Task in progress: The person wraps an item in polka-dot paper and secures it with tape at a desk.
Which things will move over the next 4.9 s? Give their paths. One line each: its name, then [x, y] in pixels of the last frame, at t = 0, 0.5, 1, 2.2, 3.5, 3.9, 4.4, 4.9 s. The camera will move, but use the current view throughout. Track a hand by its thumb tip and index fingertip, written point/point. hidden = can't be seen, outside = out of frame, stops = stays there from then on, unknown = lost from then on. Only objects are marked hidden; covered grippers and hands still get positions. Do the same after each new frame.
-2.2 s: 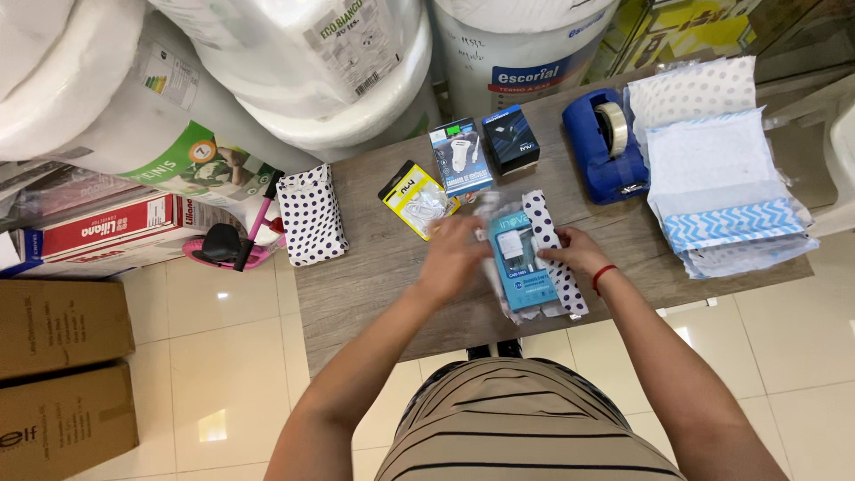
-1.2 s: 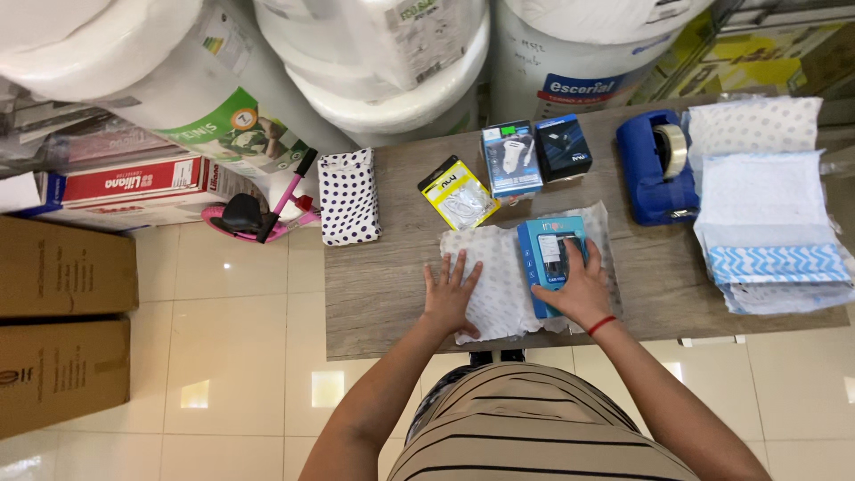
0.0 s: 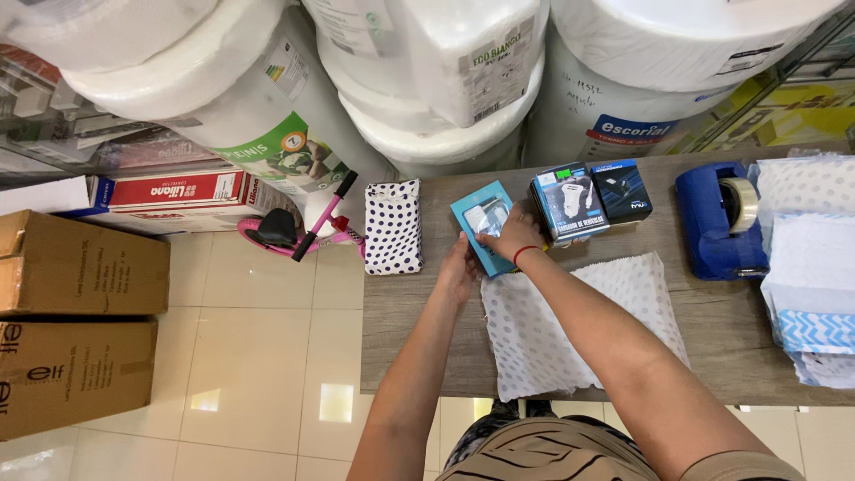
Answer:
teal charger box: [489, 228] [491, 214] [480, 213] stops
torn polka-dot paper sheet: [577, 326] [577, 326] [573, 327] outside [826, 272] stops
polka-dot wrapped package: [393, 227] [393, 227] [393, 227] [393, 227] [388, 233] [466, 304] [557, 296] [555, 294]
left hand: [466, 227]/[475, 238] [478, 209]/[464, 215] [508, 345]/[507, 333] [847, 209]/outside [381, 255]/[358, 245] [481, 358]/[456, 334] [521, 330]/[521, 273] [526, 294]/[521, 276]
right hand: [477, 233]/[518, 204] [487, 235]/[522, 203] [649, 334]/[646, 321] [854, 376]/outside [395, 260]/[413, 246] [497, 298]/[503, 286] [588, 271]/[594, 254] [546, 326]/[545, 283]

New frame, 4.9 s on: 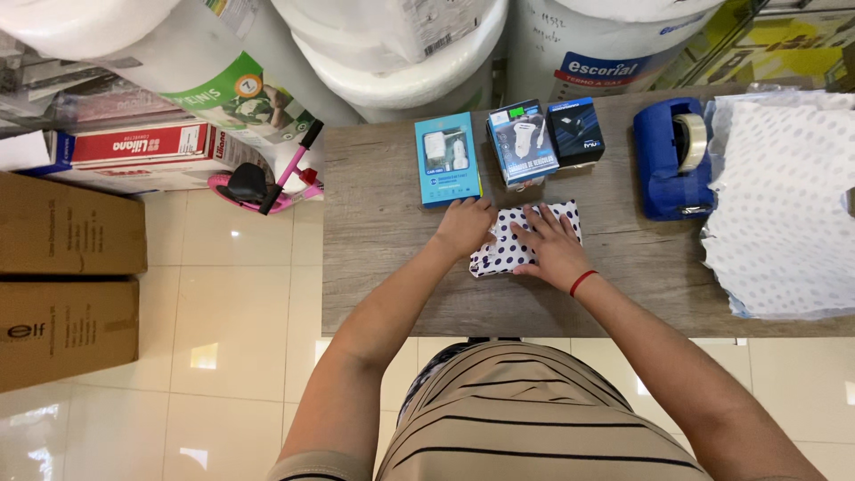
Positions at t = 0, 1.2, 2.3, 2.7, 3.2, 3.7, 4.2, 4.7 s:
polka-dot wrapped package: [525, 239] [517, 238] [515, 240] [513, 239] [510, 240] [506, 241] [511, 238] [547, 221]
left hand: [495, 239]/[490, 221] [462, 258]/[463, 226] [463, 252]/[460, 255] [460, 249]/[451, 247] [458, 249]/[456, 246] [430, 237]/[422, 220] [536, 282]/[561, 202] [564, 278]/[564, 210]
right hand: [512, 269]/[512, 227] [530, 280]/[532, 251] [547, 278]/[529, 252] [548, 280]/[530, 253] [548, 282]/[531, 252] [558, 275]/[549, 256] [552, 279]/[557, 269] [563, 287]/[596, 182]

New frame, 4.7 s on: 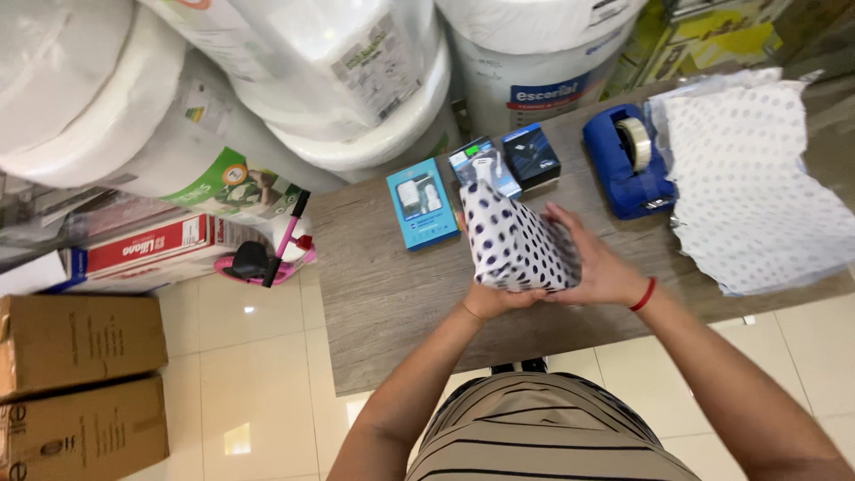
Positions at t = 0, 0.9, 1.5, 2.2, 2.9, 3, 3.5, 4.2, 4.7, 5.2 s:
polka-dot wrapped package: [518, 243] [526, 266] [533, 271] [532, 268] [518, 272] stops
left hand: [541, 296]/[527, 231] [481, 297]/[475, 285] [475, 271]/[476, 271] [479, 287]/[476, 283] [444, 303]/[438, 298] [450, 306]/[439, 299] [444, 288]/[441, 288] [451, 278]/[412, 257] [454, 264]/[459, 282] [433, 278]/[438, 291]
right hand: [541, 304]/[546, 201] [543, 298]/[508, 254] [509, 309]/[493, 279] stops

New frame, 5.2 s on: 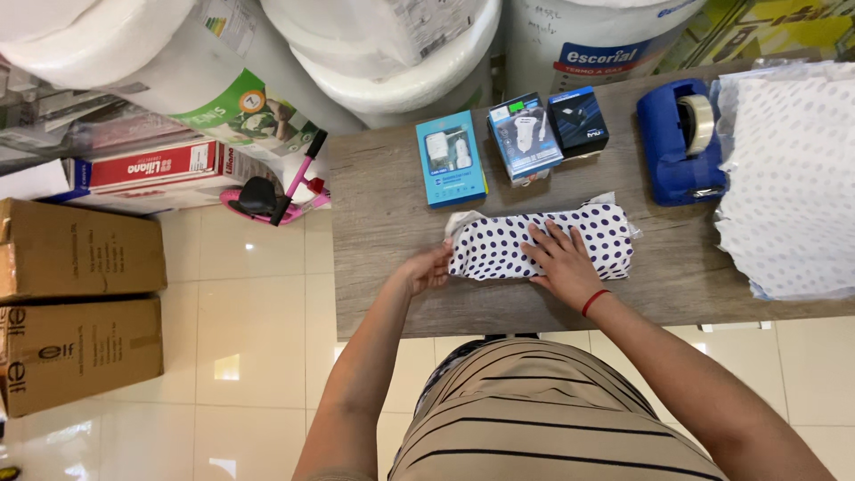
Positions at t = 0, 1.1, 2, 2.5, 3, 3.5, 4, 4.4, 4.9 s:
polka-dot wrapped package: [540, 244] [542, 244] [517, 253] [519, 258] [517, 253] [534, 249] [572, 234] [575, 245] [604, 256]
left hand: [452, 240]/[455, 254] [459, 244]/[460, 246] [453, 274]/[436, 265] [455, 276]/[443, 263] [445, 279]/[445, 278] [460, 257]/[460, 269] [508, 309]/[506, 309] [531, 264]/[530, 244] [555, 235]/[566, 198]
right hand: [532, 277]/[521, 246] [547, 279]/[529, 252] [438, 274]/[432, 265] [465, 260]/[453, 258] [449, 253]/[444, 250] [452, 233]/[445, 221] [580, 266]/[571, 242] [587, 266]/[568, 252] [577, 269]/[604, 227]

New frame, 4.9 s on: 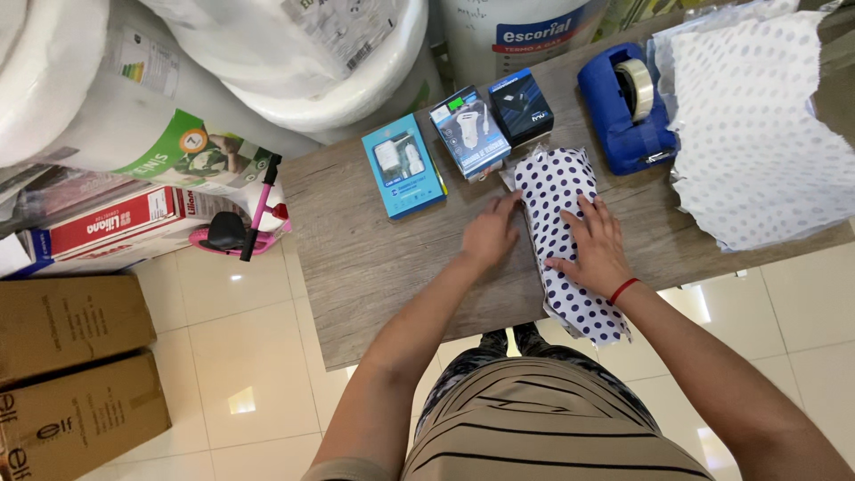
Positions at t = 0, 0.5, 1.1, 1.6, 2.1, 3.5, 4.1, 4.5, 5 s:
left hand: [516, 231]/[521, 191] [520, 214]/[523, 209] [527, 214]/[525, 208] [525, 214]/[526, 207] [528, 210]/[526, 211] [524, 205]/[525, 197] [526, 211]/[525, 213] stops
right hand: [544, 261]/[564, 214] [545, 263]/[562, 213] [545, 262]/[553, 214] [544, 261]/[548, 220] [544, 262]/[548, 219] [539, 252]/[545, 208] [543, 262]/[547, 215] stops

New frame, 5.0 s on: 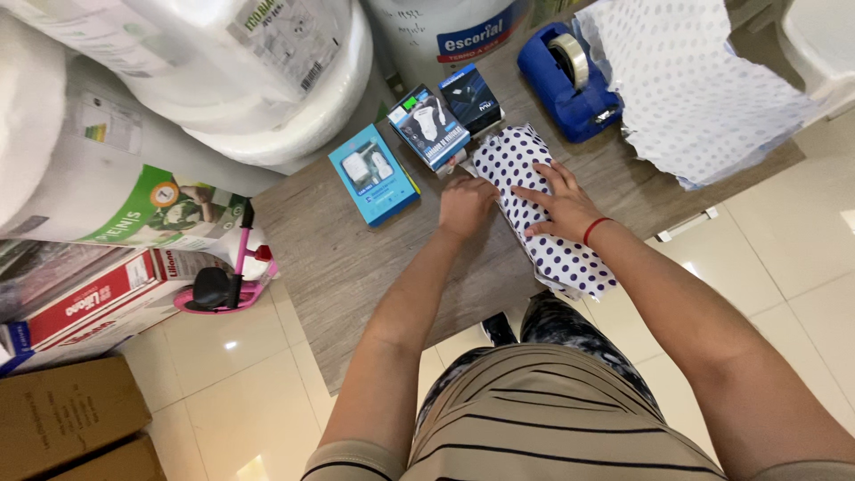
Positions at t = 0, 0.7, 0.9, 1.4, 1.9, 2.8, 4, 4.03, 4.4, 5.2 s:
left hand: [499, 194]/[492, 195] [502, 200]/[502, 192] [505, 193]/[498, 193] [496, 203]/[495, 191] [503, 197]/[498, 198] [492, 202]/[491, 196] [496, 226]/[509, 205] [500, 228]/[511, 208] [522, 239]/[525, 231] [520, 239]/[520, 233]

